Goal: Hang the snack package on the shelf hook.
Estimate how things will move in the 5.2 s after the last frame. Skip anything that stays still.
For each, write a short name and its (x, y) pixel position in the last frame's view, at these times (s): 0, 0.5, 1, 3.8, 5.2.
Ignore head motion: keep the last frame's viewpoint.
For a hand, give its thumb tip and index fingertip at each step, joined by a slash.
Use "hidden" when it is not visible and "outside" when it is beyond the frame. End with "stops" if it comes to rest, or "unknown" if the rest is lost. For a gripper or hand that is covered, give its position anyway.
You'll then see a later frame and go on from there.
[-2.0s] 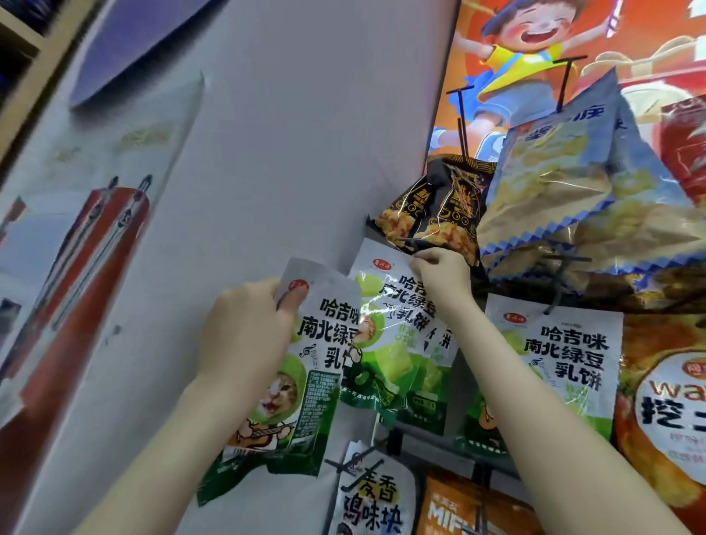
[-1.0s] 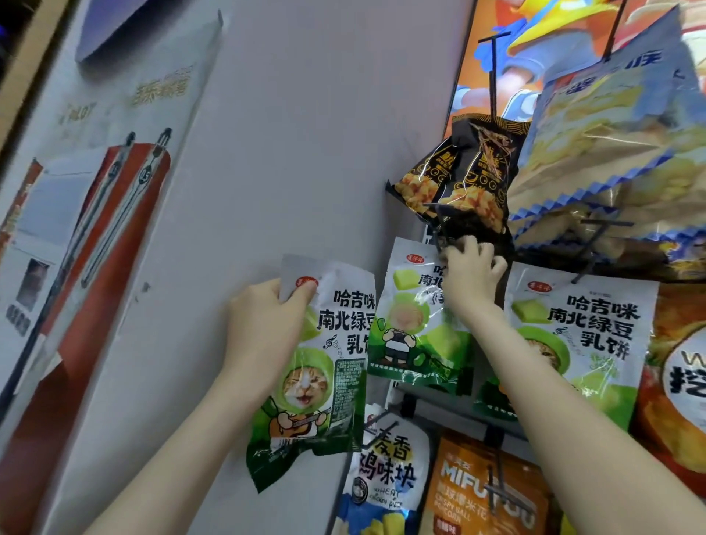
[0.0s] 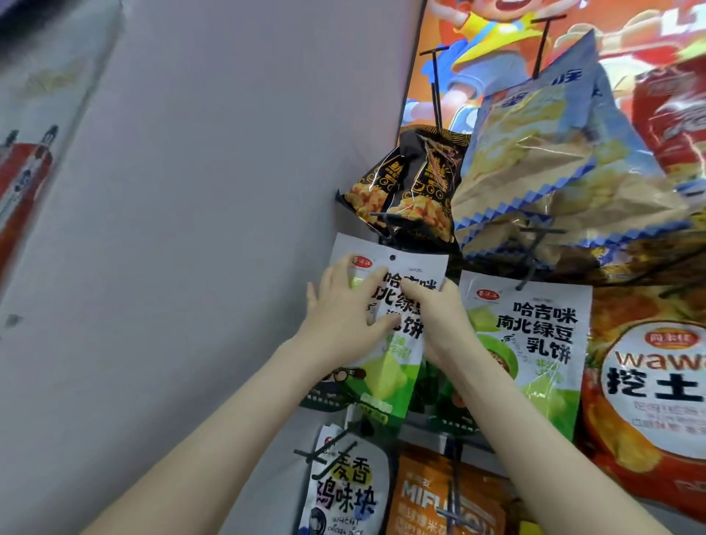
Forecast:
green and white mung bean snack pack: (377, 333) (374, 321) (372, 315) hidden hidden
left hand: (398, 310)/(387, 261) (393, 298)/(369, 241) (393, 282)/(373, 228) unknown
right hand: (399, 281)/(396, 268) (404, 268)/(419, 239) (408, 268)/(386, 243) unknown

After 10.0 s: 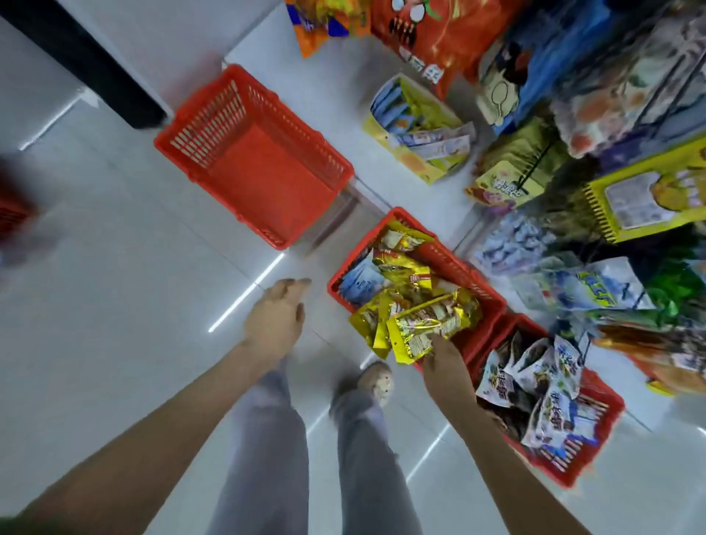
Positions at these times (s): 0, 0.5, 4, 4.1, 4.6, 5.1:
left hand: (294, 306)/(305, 278) (359, 336)/(380, 320) unknown
right hand: (429, 359)/(428, 336) (391, 364)/(396, 328) unknown

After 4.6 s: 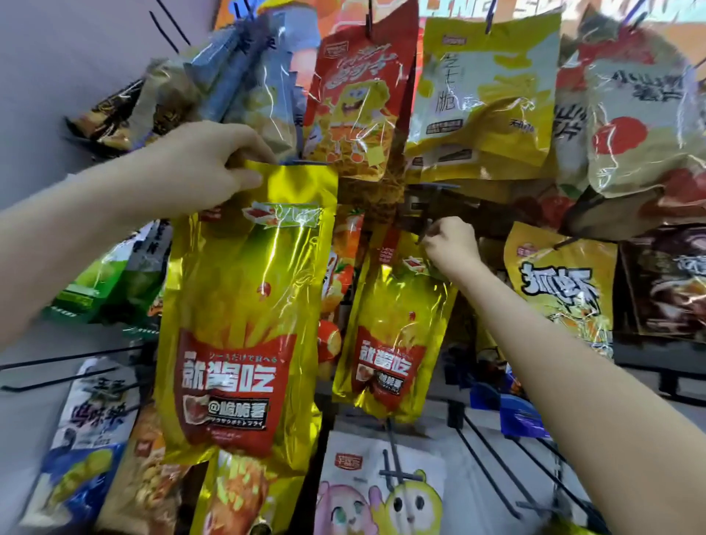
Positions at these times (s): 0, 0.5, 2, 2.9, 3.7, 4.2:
gold fries snack pack: (397, 322) (432, 331) (439, 256) hidden hidden hidden
gold fries snack pack: (248, 320) (325, 388) (447, 452) (405, 336) (417, 329) (416, 324)
left hand: (266, 173)/(283, 162) (359, 209)/(382, 204) (397, 273)/(408, 289) (415, 199)/(412, 204) (409, 294)/(405, 254) (386, 336)/(390, 301)
right hand: (428, 237)/(423, 244) (439, 227)/(436, 245) (443, 280)/(445, 272) (433, 218)/(433, 217) (408, 282)/(419, 253) (404, 321)/(408, 282)

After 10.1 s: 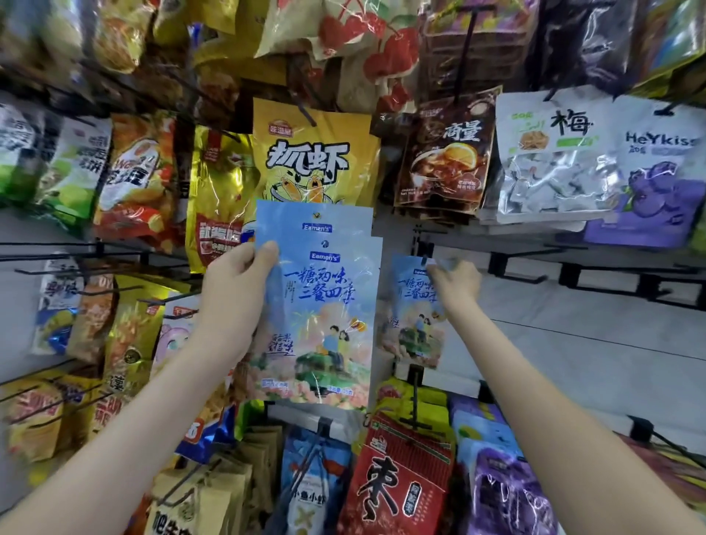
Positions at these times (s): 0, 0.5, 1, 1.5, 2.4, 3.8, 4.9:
light blue candy pouch: (417, 311) (413, 296) (407, 269) hidden hidden hidden hidden
pair of light blue candy pouches: (314, 307) (364, 377) (385, 369) (412, 308) (419, 305) hidden hidden
left hand: (277, 233)/(258, 283) (333, 287)/(309, 334) (363, 285)/(331, 326) (398, 246)/(380, 272) (413, 312)/(413, 272) outside outside
right hand: (432, 264)/(439, 274) (389, 298)/(389, 276) (401, 286)/(403, 293) (435, 242)/(428, 248) (446, 291)/(443, 267) outside outside

